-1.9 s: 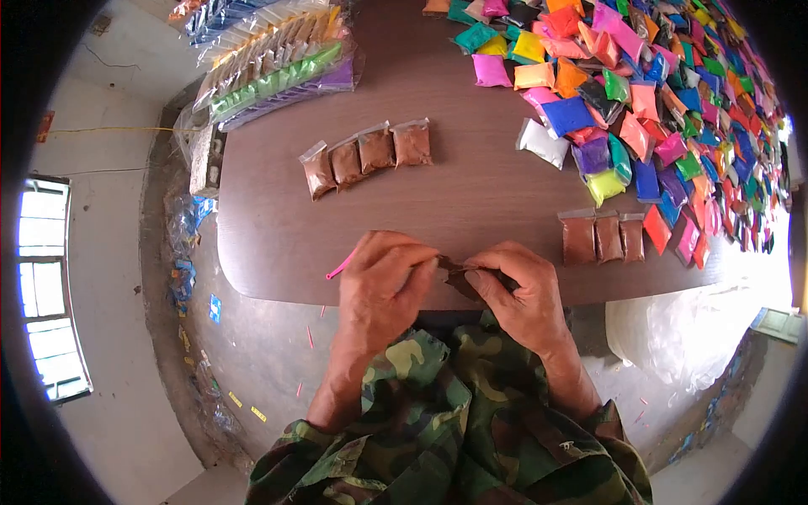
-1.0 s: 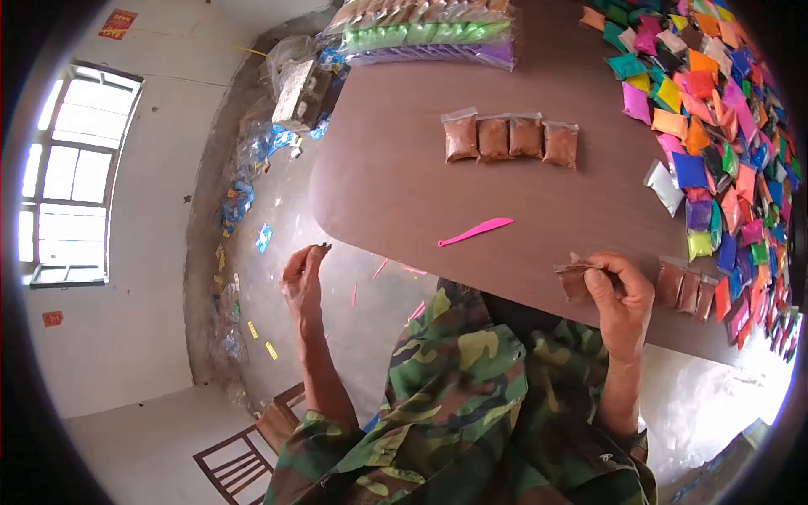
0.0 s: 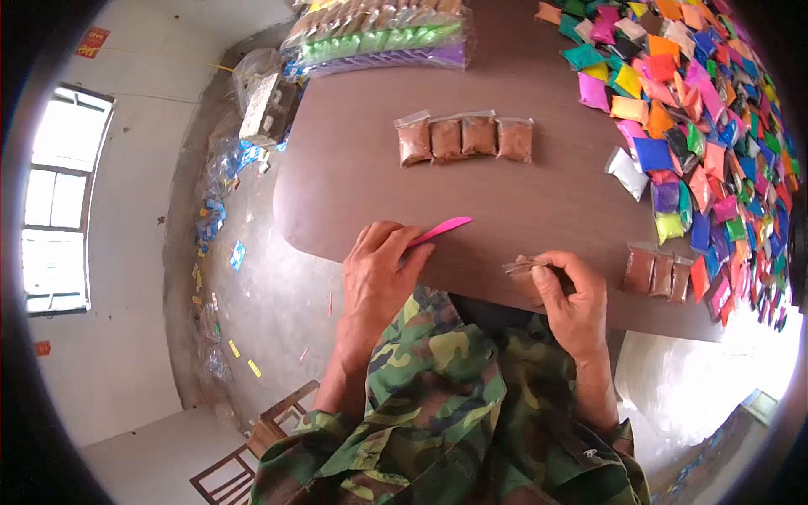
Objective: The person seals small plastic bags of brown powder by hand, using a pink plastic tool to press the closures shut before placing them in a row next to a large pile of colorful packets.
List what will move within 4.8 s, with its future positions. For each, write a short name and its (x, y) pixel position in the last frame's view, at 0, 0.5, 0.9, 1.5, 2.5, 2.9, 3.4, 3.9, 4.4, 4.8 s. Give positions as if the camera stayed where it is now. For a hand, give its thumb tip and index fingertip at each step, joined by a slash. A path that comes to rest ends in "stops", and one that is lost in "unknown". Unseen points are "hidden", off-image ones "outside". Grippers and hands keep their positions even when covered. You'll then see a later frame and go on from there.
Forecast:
small plastic bag of brown powder: (528, 280) (539, 286) (547, 282) (550, 283) (546, 294) (542, 298) (539, 296) (531, 293) (539, 277) (540, 281)
pink plastic knife tool: (436, 231) (488, 260) (509, 272) (504, 280) (503, 286) (503, 286) (500, 282) (507, 278) (513, 263) (519, 265)
left hand: (414, 244)/(410, 230) (470, 271)/(466, 265) (498, 282)/(502, 274) (485, 284)/(494, 276) (486, 290)/(495, 281) (483, 286)/(491, 279) (481, 284)/(489, 277) (498, 283)/(504, 272) (497, 266)/(509, 260) (493, 267)/(514, 260)
right hand: (539, 267)/(542, 261) (545, 279)/(550, 270) (554, 276)/(561, 266) (557, 274)/(559, 263) (559, 273)/(553, 261) (552, 278)/(547, 265) (548, 278)/(546, 266) (542, 282)/(538, 267) (544, 266)/(546, 251) (546, 271)/(545, 260)

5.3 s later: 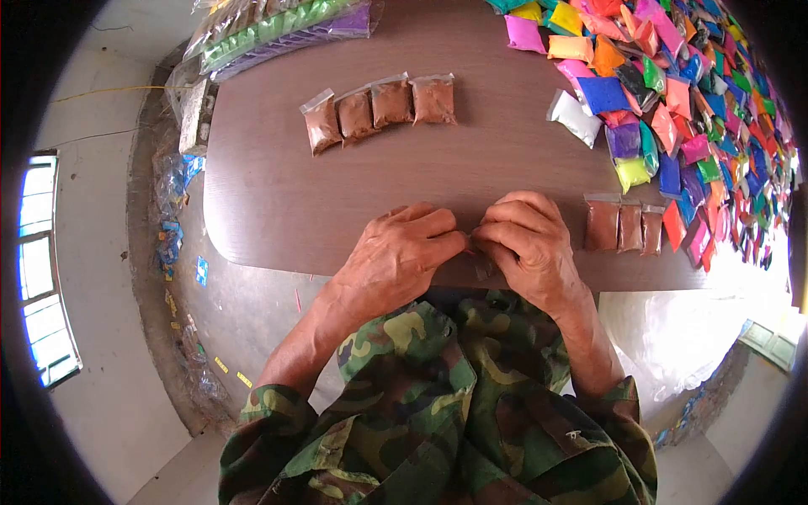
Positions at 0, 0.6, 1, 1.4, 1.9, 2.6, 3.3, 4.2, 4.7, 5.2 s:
small plastic bag of brown powder: (486, 258) (488, 260) (483, 256) (482, 254) (485, 254) (510, 249) (514, 252) (503, 247) (494, 253) (489, 257)
pink plastic knife tool: (436, 250) (414, 260) (396, 267) (207, 251) (254, 241) (300, 233) (322, 254) (316, 260) (345, 234) (261, 288)
left hand: (433, 253)/(453, 247) (449, 267)/(461, 265) (382, 267)/(389, 259) (212, 257)/(208, 245) (250, 244)/(253, 240) (296, 236)/(305, 239) (322, 254)/(322, 253) (314, 262)/(319, 264) (339, 230)/(346, 239) (258, 295)/(259, 284)
right hand: (487, 245)/(485, 234) (489, 245)/(486, 233) (483, 238)/(484, 230) (485, 231)/(486, 225) (486, 233)/(484, 226) (504, 222)/(504, 212) (506, 222)/(506, 210) (502, 225)/(500, 215) (494, 232)/(490, 221) (489, 272)/(482, 238)

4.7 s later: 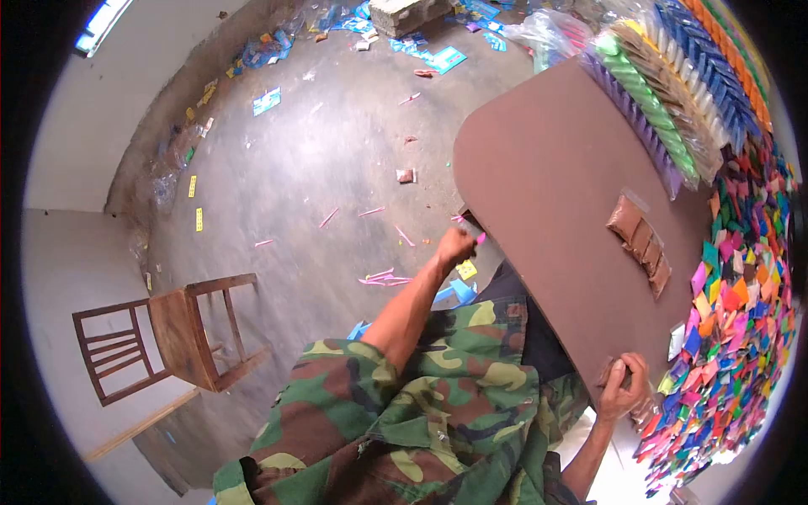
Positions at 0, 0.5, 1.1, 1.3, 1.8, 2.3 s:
pink plastic knife tool: (477, 241) (419, 226) (591, 369) (594, 366) (606, 365) (615, 363)
left hand: (476, 233)/(473, 245) (414, 229)/(419, 219) (589, 365)/(593, 360) (593, 363)/(596, 358) (601, 363)/(608, 358) (604, 366)/(611, 365)
right hand: (621, 365)/(624, 359) (604, 384)/(623, 367) (592, 389)/(617, 374) (593, 390)/(618, 373) (592, 391)/(612, 375) (594, 390)/(611, 376)

